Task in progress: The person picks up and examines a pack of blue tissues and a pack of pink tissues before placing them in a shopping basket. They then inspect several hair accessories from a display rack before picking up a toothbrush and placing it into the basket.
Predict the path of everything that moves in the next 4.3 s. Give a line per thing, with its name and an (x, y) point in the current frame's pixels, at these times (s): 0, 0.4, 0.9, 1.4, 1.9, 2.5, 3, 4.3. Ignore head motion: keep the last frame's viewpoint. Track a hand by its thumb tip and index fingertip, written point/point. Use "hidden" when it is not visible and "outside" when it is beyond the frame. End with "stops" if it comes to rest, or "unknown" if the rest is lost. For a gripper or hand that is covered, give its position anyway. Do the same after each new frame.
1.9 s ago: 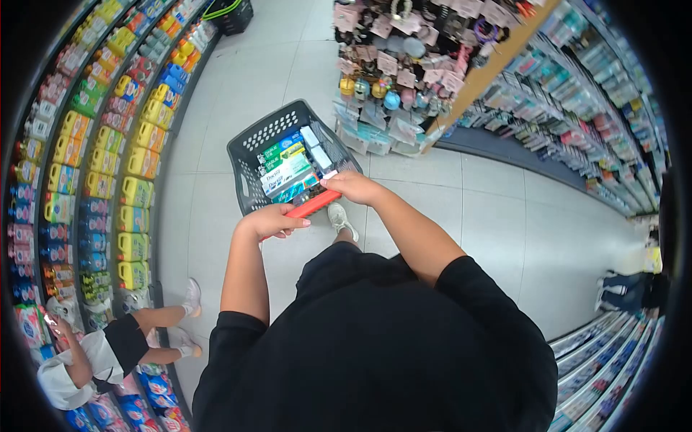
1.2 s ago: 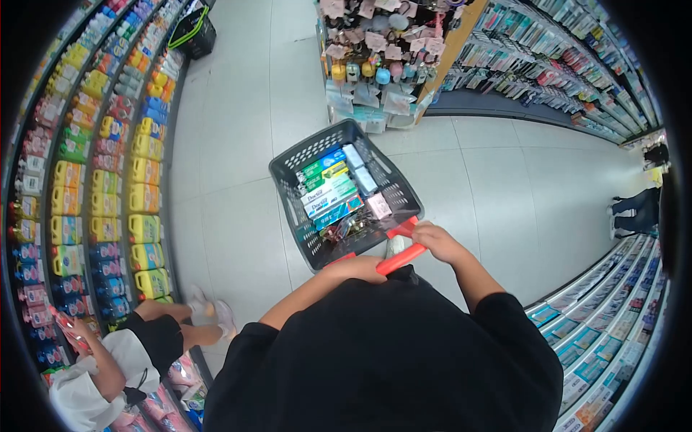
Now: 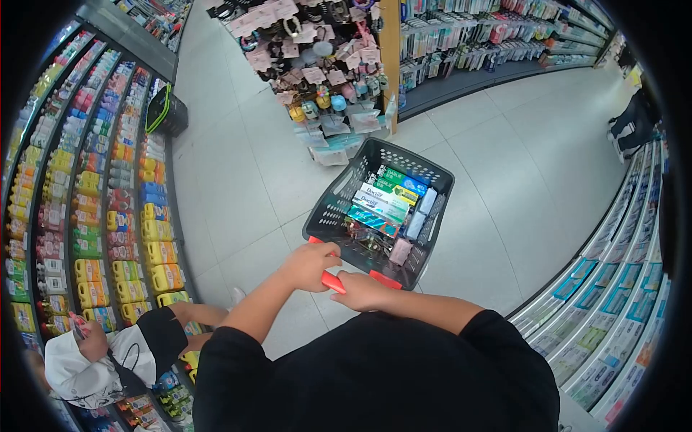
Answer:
dark gray wheeled shopping basket with red handle: (382, 213) (428, 167) (453, 127) (454, 92) (448, 79) (474, 61) (492, 50) (505, 34)
left hand: (330, 283)/(336, 267) (356, 228)/(374, 207) (386, 163)/(386, 150) (422, 117)/(419, 111) (442, 99)/(441, 95) (463, 79)/(461, 77) (478, 66)/(475, 67) (508, 51)/(505, 49)
right hand: (333, 299)/(342, 286) (353, 247)/(361, 236) (395, 170)/(399, 165) (431, 123)/(433, 123) (449, 108)/(458, 115) (468, 85)/(475, 92) (485, 70)/(492, 77) (511, 51)/(517, 57)

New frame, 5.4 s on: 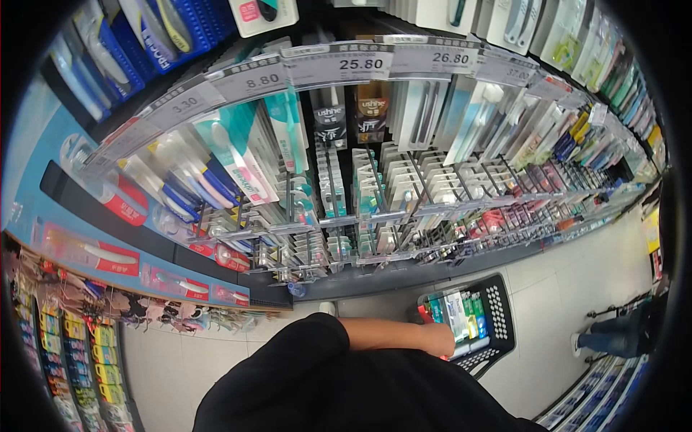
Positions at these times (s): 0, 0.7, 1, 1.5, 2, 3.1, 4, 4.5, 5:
black and gray Ushine twin toothbrush pack: (330, 119) (330, 119) (330, 119) (342, 114) (331, 138) (333, 183) (403, 277) (429, 269) (501, 312)
left hand: (437, 359)/(439, 354) (430, 315)/(436, 309) (374, 149)/(332, 109) (344, 130)/(336, 130) (320, 147)/(327, 141) (317, 241)/(311, 204) (387, 295)/(386, 327) (388, 292)/(380, 280) (414, 307)/(416, 295)
right hand: (437, 372)/(438, 377) (446, 351)/(444, 357) (447, 346)/(445, 352) (451, 347)/(447, 354) (456, 349)/(451, 356) (456, 351)/(449, 361) (407, 305)/(399, 277) (479, 280)/(438, 259) (511, 322)/(509, 320)

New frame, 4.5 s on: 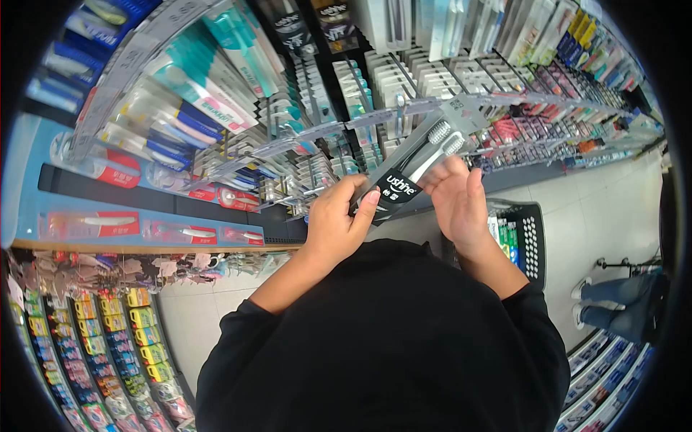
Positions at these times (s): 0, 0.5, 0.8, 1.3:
black and gray Ushine twin toothbrush pack: (416, 160) (524, 228) (516, 271) (483, 238)
left hand: (375, 194)/(366, 183) (418, 217)/(420, 204) (432, 235)/(434, 226) (428, 249)/(429, 238)
right hand: (479, 169)/(426, 149) (535, 241)/(532, 239) (516, 276)/(516, 279) (480, 244)/(487, 246)

